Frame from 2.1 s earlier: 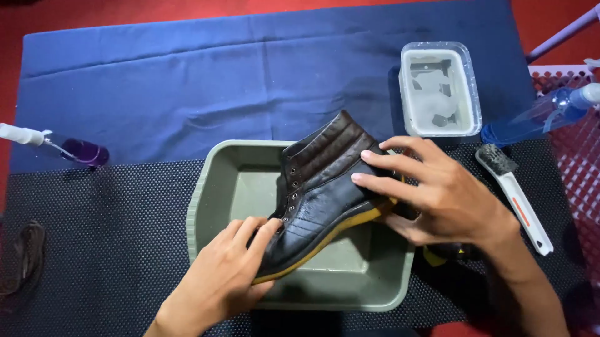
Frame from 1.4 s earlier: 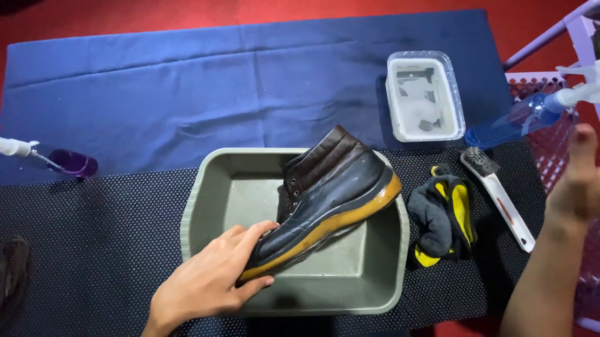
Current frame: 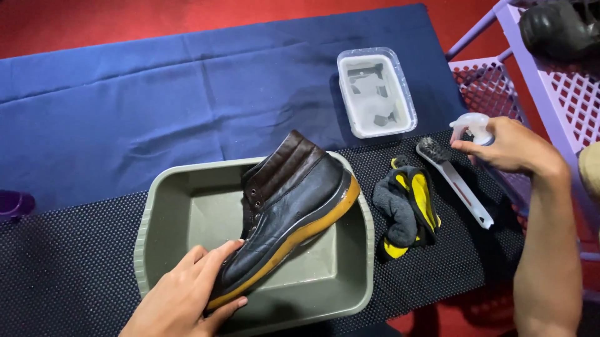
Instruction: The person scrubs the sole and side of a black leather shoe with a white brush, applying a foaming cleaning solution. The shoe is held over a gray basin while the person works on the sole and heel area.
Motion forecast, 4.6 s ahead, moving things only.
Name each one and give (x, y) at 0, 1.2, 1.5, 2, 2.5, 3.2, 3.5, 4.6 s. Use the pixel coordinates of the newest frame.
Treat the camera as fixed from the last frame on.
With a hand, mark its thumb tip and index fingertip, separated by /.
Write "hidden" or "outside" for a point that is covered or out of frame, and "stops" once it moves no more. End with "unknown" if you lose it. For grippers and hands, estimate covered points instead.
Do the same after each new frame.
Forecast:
white scrub brush: (455, 181) (455, 181) (455, 181) (469, 138) (428, 146) (381, 162) (402, 166) (386, 144)
blue spray bottle: (479, 139) (472, 86) stops
right hand: (452, 147)/(459, 151) (469, 51)/(501, 30) (473, 143)/(497, 125) (478, 154)/(477, 130) (429, 149)/(422, 132) (386, 190)/(363, 161) (375, 182)/(365, 176) (388, 183)/(359, 160)

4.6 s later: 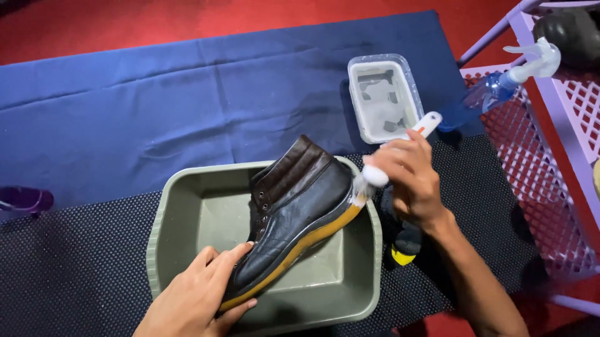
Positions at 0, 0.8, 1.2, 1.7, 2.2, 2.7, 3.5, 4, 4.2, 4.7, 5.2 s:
white scrub brush: (398, 152) (401, 152) (421, 155) (428, 158) (425, 165) (420, 172) (430, 164) (418, 174) (413, 182) (413, 176) (422, 161)
right hand: (398, 191)/(371, 167) (390, 184)/(368, 177) (389, 188)/(367, 179) (383, 189)/(358, 191) (361, 198)/(352, 202) (351, 203)/(349, 211) (351, 218)/(350, 209) (352, 227)/(345, 218) (355, 236)/(344, 227) (356, 228)/(337, 220) (386, 240)/(361, 201)

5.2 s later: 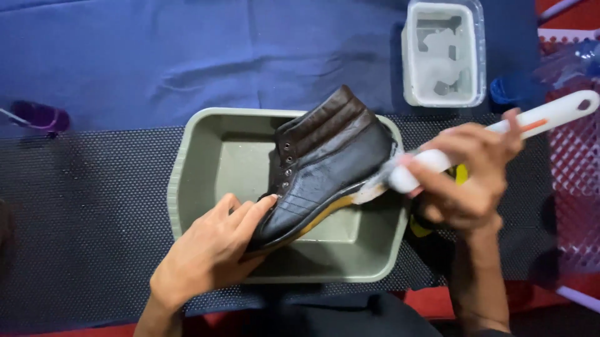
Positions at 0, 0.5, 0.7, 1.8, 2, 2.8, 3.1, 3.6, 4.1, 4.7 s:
white scrub brush: (492, 139) (485, 137) (493, 135) (481, 125) (480, 120) (464, 144) (459, 143) (487, 151) (479, 170) (450, 184)
right hand: (422, 218)/(399, 172) (446, 214)/(413, 163) (432, 178)/(404, 161) (445, 206)/(413, 156) (434, 167)/(411, 144) (424, 153)/(412, 139) (425, 152)/(412, 138) (407, 180)/(387, 173) (382, 192)/(363, 193) (354, 216)/(328, 218)

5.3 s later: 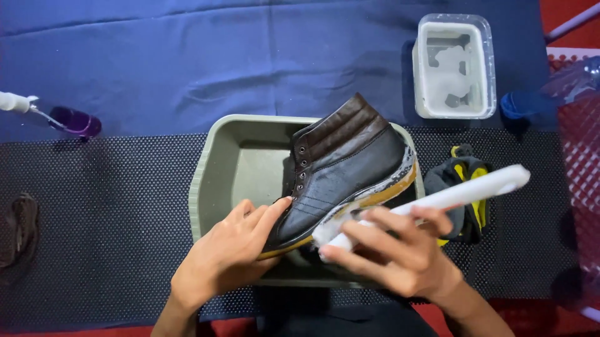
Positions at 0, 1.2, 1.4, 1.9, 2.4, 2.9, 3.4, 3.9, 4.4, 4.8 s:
white scrub brush: (423, 210) (374, 242) (383, 232) (408, 223) (421, 214) (449, 215) (455, 205) (468, 192) (483, 185) (485, 185)
right hand: (338, 247)/(332, 244) (290, 273)/(272, 271) (309, 259)/(288, 261) (328, 251)/(322, 250) (338, 241)/(331, 235) (369, 222)/(346, 220) (381, 221)/(356, 218) (398, 205)/(363, 200) (416, 206)/(377, 194) (408, 219)/(380, 199)

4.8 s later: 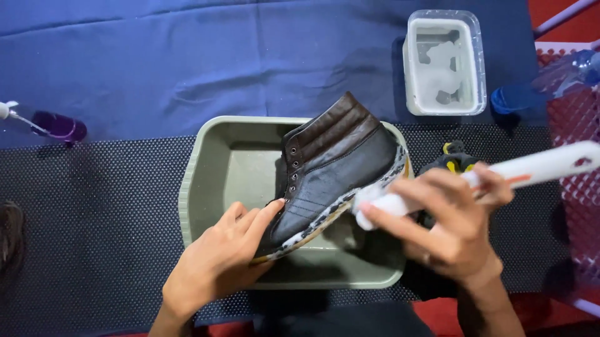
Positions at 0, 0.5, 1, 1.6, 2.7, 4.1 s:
white scrub brush: (475, 183) (478, 178) (486, 174) (462, 149) (450, 140) (516, 171)
right hand: (400, 219)/(371, 199) (390, 198)/(370, 188) (428, 205)/(399, 197) (436, 166)/(428, 148) (433, 156)/(415, 128) (439, 189)/(395, 158)

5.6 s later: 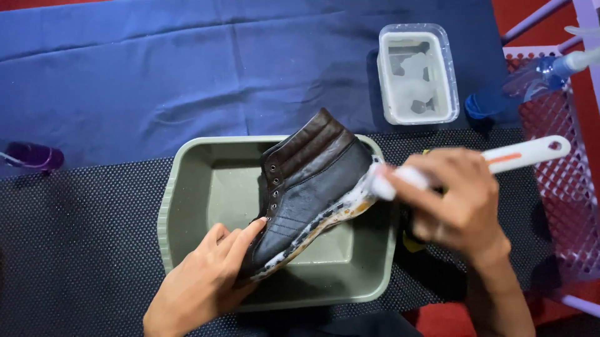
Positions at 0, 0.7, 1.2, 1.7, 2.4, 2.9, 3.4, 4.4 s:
white scrub brush: (467, 166) (434, 164) (434, 163) (431, 162) (458, 191) (454, 204) (461, 225) (415, 220)
right hand: (422, 190)/(385, 162) (406, 171)/(399, 151) (409, 178)/(408, 173) (407, 181)/(406, 178) (396, 210)/(385, 211) (381, 220)/(361, 222) (367, 232)/(345, 232) (332, 250)/(311, 255)

